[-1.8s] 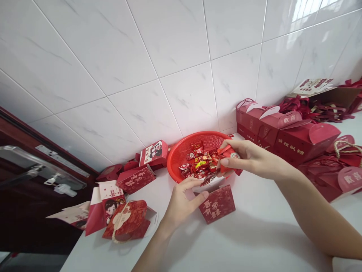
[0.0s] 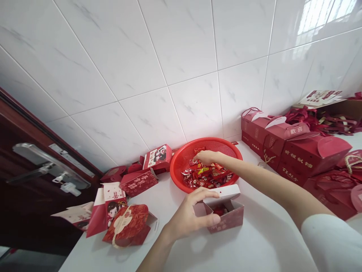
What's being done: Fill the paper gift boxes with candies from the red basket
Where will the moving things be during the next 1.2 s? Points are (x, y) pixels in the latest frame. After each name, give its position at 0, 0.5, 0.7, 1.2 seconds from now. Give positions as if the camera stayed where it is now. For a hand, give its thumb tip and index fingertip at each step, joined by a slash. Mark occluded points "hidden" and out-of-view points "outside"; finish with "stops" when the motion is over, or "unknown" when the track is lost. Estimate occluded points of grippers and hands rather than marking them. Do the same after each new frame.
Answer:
small gold and red wrapped candy: hidden (192, 160) (193, 151) (221, 181)
left hand: (222, 221)/(221, 199) (221, 219)/(219, 194) (221, 219)/(218, 191) (220, 213)/(219, 189)
right hand: (204, 164)/(193, 165) (196, 162)/(197, 163) (195, 158)/(198, 156) (229, 186)/(228, 180)

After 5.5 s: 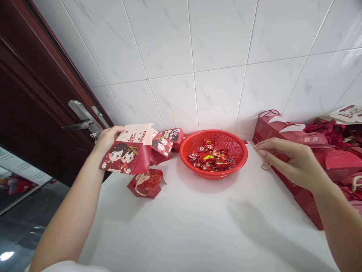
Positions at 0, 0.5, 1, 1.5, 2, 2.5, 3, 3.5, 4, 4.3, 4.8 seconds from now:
cream and red cartoon couple gift box: (129, 151) (170, 160) (207, 208) (215, 188) (217, 194) stops
left hand: (126, 129)/(128, 132) (173, 138)/(173, 139) unknown
right hand: (259, 151)/(256, 153) (225, 158)/(220, 151) (216, 173)/(222, 180) (218, 172)/(232, 182) (226, 152)/(228, 158) (218, 143)/(220, 146) (222, 144)/(223, 146) (218, 149)/(219, 147) (221, 149)/(220, 148) (222, 148)/(221, 147) (225, 143)/(224, 141)

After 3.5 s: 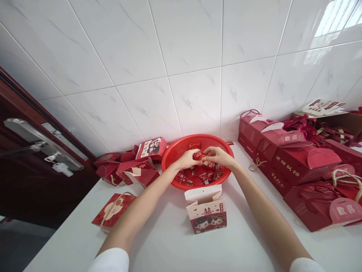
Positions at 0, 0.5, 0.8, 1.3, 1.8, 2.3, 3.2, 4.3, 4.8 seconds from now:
bunch of red patterned candy packets: (204, 157) (205, 157) (205, 158) (206, 157) (205, 159) (206, 158) (214, 152) (204, 153) (206, 152)
left hand: (203, 164)/(203, 155) (203, 158)/(205, 150) (202, 158)/(204, 150) (199, 154)/(202, 148) (200, 154)/(201, 150) (205, 157)/(203, 153) (197, 174)/(199, 170) (198, 156)/(200, 144) (178, 159)/(183, 155)
right hand: (203, 158)/(204, 155) (207, 158)/(206, 156) (208, 156)/(206, 155) (210, 151)/(209, 148) (208, 156)/(206, 153) (204, 156)/(209, 156) (210, 147)/(214, 149) (205, 152)/(210, 156) (206, 149)/(212, 153)

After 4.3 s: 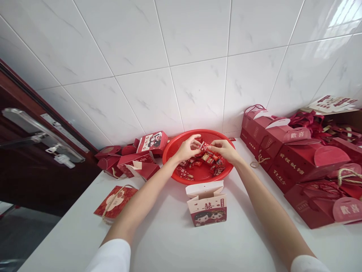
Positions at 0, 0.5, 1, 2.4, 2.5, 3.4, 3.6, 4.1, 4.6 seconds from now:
bunch of red patterned candy packets: (206, 148) (208, 147) (208, 145) (209, 157) (216, 164) (199, 182) (202, 186) (202, 196) hidden
left hand: (199, 151)/(202, 139) (179, 154)/(184, 150) (182, 164)/(187, 151) (194, 174)/(195, 165) (197, 186)/(199, 185) unknown
right hand: (207, 147)/(212, 151) (208, 144)/(214, 149) (209, 142)/(215, 147) (222, 155)/(220, 156) (227, 162)/(226, 163) (203, 187)/(205, 188) (202, 189)/(200, 190) (197, 189)/(200, 189) (211, 168)/(212, 170)

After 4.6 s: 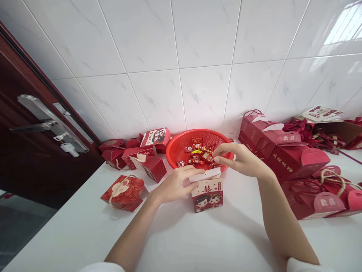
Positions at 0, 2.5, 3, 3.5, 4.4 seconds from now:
cream and red cartoon couple gift box: (207, 193) hidden hidden hidden (345, 162)
red gift box with white interior: (114, 158) (114, 158) (114, 147) (114, 135) (204, 197)

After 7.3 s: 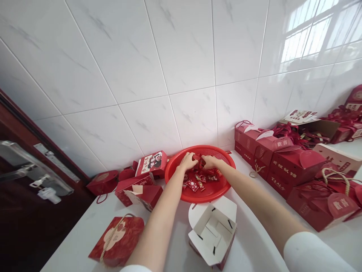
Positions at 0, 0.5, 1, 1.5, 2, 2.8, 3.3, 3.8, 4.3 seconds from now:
handful of mixed wrapped candies: (200, 162) (199, 164) (199, 165) (200, 165) (203, 162) (206, 159) (207, 157) (209, 155) (210, 154)
left hand: (196, 161)/(195, 156) (194, 165)/(195, 166) (195, 169)/(193, 165) (196, 171)/(196, 166) (192, 165)/(193, 161) (201, 160)/(202, 155) (209, 161)/(208, 150) (210, 156)/(208, 157) (211, 156)/(207, 160)
right hand: (204, 170)/(201, 161) (200, 174)/(201, 165) (202, 175)/(205, 171) (206, 170)/(207, 166) (210, 167)/(208, 163) (209, 159)/(208, 158) (208, 157)/(209, 158) (210, 149)/(212, 152) (212, 150)/(214, 153)

